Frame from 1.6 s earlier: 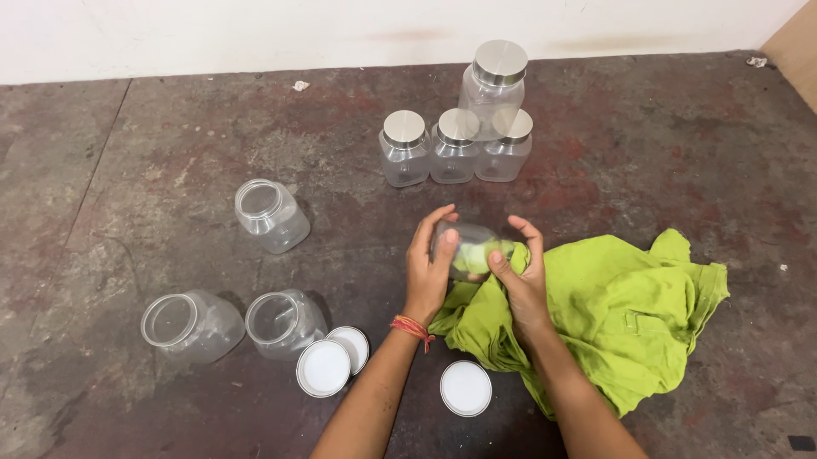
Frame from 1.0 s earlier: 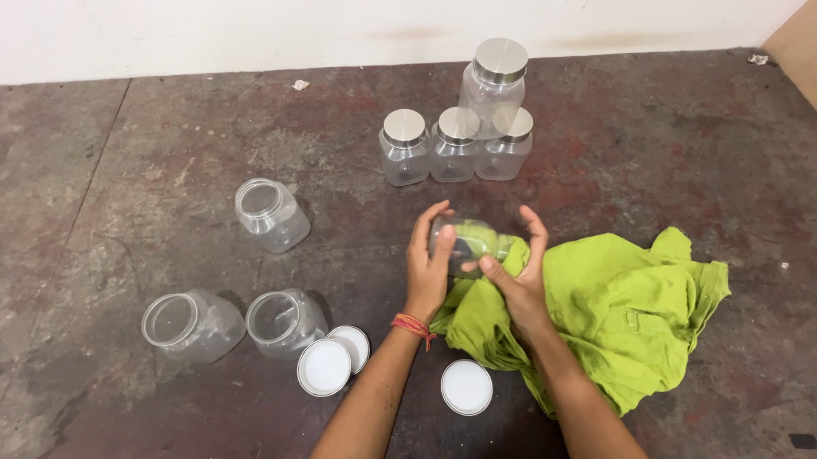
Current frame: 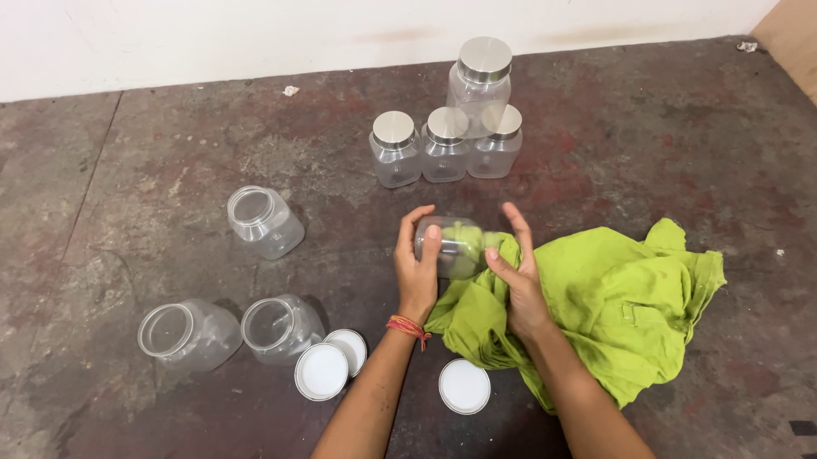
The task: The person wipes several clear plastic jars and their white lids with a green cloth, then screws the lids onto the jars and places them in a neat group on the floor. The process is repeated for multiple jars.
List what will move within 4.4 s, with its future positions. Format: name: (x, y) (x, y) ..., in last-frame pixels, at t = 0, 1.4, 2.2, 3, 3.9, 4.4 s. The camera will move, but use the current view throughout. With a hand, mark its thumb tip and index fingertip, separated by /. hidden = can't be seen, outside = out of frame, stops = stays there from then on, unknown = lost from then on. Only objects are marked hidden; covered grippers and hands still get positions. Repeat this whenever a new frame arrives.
small clear plastic jar: (453, 247) (456, 238) (455, 249) (455, 225) (470, 220) (454, 237)
left hand: (435, 228)/(432, 209) (451, 246)/(431, 203) (438, 232)/(424, 214) (475, 248)/(431, 196) (465, 252)/(442, 203) (437, 228)/(423, 205)
right hand: (489, 253)/(506, 208) (469, 267)/(475, 209) (480, 254)/(472, 229) (504, 237)/(492, 246) (495, 241)/(509, 224) (491, 240)/(484, 228)

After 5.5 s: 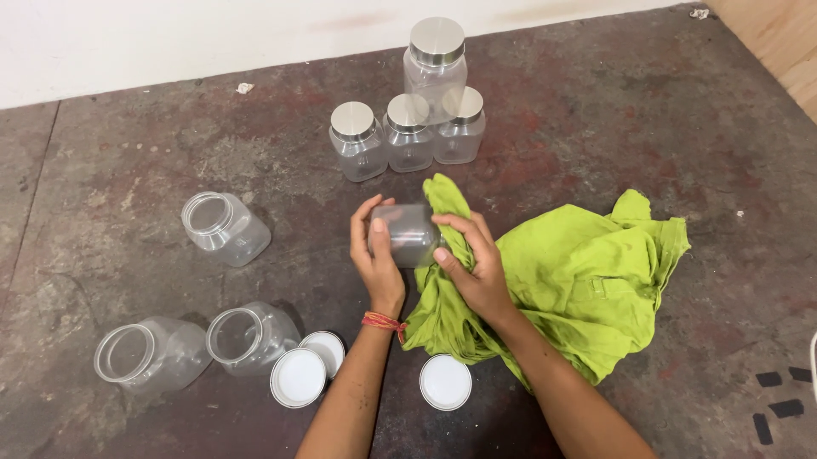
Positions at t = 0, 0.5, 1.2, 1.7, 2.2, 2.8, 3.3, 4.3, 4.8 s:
small clear plastic jar: (407, 235) (414, 218) (414, 220) (419, 216) (426, 218) (425, 219) (426, 226) (407, 218) (425, 224)
left hand: (378, 221)/(380, 197) (386, 221)/(381, 190) (390, 220)/(383, 189) (391, 218)/(388, 185) (396, 217)/(392, 184) (399, 219)/(390, 183) (403, 222)/(393, 186) (384, 217)/(374, 192) (402, 223)/(395, 190)
right hand: (435, 251)/(438, 219) (445, 243)/(451, 217) (444, 242)/(451, 217) (446, 240)/(456, 212) (456, 233)/(461, 206) (458, 234)/(460, 208) (465, 224)/(457, 210) (457, 242)/(455, 197) (462, 235)/(457, 228)

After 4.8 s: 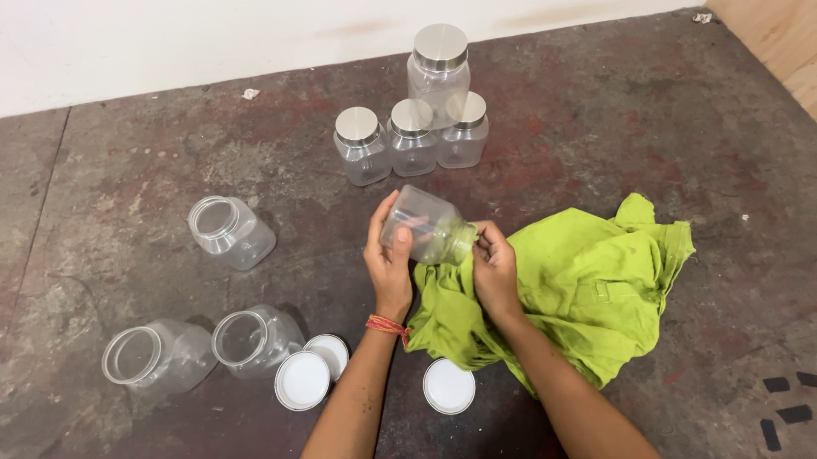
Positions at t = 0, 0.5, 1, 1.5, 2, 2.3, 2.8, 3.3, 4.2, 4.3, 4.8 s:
small clear plastic jar: (428, 228) (427, 235) (429, 240) stops
left hand: (404, 228)/(397, 195) (397, 229)/(396, 196) (395, 228)/(396, 200) (389, 224)/(398, 201) (388, 222)/(399, 203) (387, 226)/(395, 204) (389, 226)/(397, 206) (385, 224)/(398, 203) (400, 225)/(412, 209) (400, 225)/(414, 209) (396, 227)/(402, 205)
right hand: (464, 239)/(459, 232) (467, 241)/(461, 235) (470, 239)/(460, 234) (473, 251)/(465, 230) (478, 250)/(468, 234) (469, 244)/(465, 228) (467, 239)/(460, 233) (472, 242)/(465, 234) (488, 253)/(472, 234) stops

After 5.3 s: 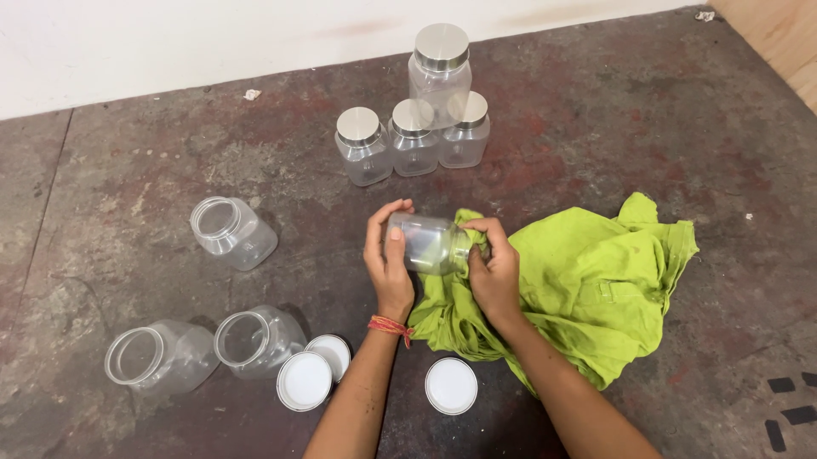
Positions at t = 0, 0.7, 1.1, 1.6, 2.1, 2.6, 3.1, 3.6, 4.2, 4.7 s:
small clear plastic jar: (428, 244) (431, 249) (456, 245) (459, 238) (434, 221) (462, 223) (449, 216) (440, 214) stops
left hand: (396, 227)/(402, 204) (413, 240)/(407, 217) (456, 251)/(438, 215) (455, 243)/(441, 203) (406, 228)/(421, 207) (450, 245)/(432, 191) (460, 249)/(417, 190) (452, 243)/(410, 188) stops
right hand: (472, 250)/(466, 228) (466, 238)/(462, 229) (504, 227)/(502, 208) (485, 243)/(507, 204) (447, 263)/(473, 207) (509, 220)/(452, 225) (496, 218)/(463, 226) (488, 222)/(470, 215) (488, 222)/(469, 217) (489, 224)/(452, 230)

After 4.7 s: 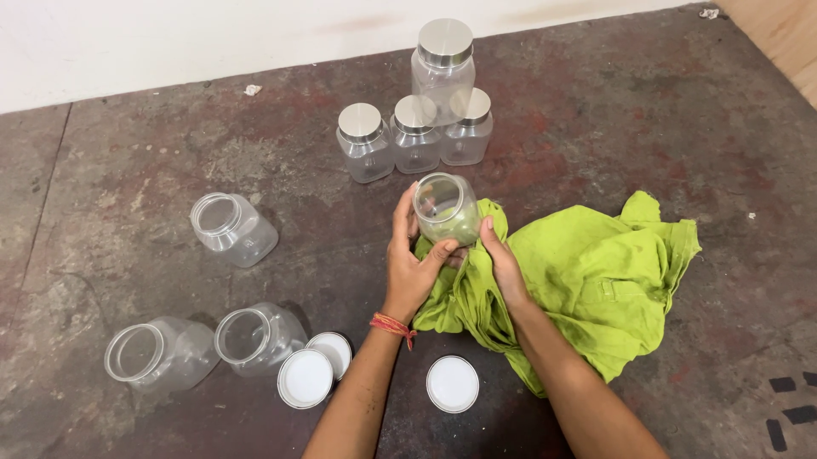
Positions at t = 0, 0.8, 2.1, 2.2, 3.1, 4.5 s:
small clear plastic jar: (446, 210) (444, 210) (437, 209) (435, 207) (449, 222) (445, 228)
left hand: (458, 241)/(415, 184) (458, 238)/(412, 185) (456, 237)/(406, 193) (454, 233)/(403, 191) (440, 247)/(475, 218) (408, 222)/(411, 202)
right hand: (492, 221)/(455, 227) (486, 221)/(460, 223) (478, 223)/(456, 232) (470, 228)/(455, 237) (489, 221)/(485, 214) (460, 247)/(450, 236)

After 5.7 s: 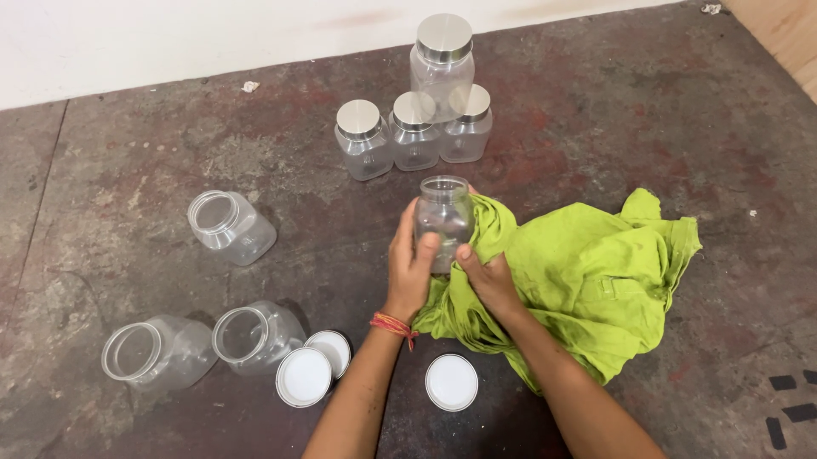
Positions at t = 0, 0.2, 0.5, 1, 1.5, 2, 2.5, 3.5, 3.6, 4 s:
small clear plastic jar: (443, 224) (444, 228) (448, 224) (454, 220) (451, 223) (455, 222) (453, 222) (458, 223) (456, 224) (463, 221)
left hand: (429, 231)/(422, 196) (407, 223)/(429, 209) (431, 233)/(422, 193) (425, 226)/(429, 195) (463, 254)/(421, 193) (421, 225)/(427, 194) (461, 246)/(429, 194) (456, 242)/(425, 186) (440, 235)/(429, 190) (440, 227)/(430, 190)
right hand: (461, 246)/(464, 209) (469, 240)/(461, 226) (466, 241)/(460, 223) (473, 235)/(458, 230) (485, 230)/(465, 222) (483, 229)/(455, 241) (481, 232)/(465, 223) (486, 230)/(460, 234) (495, 225)/(463, 229) (497, 221)/(464, 241)

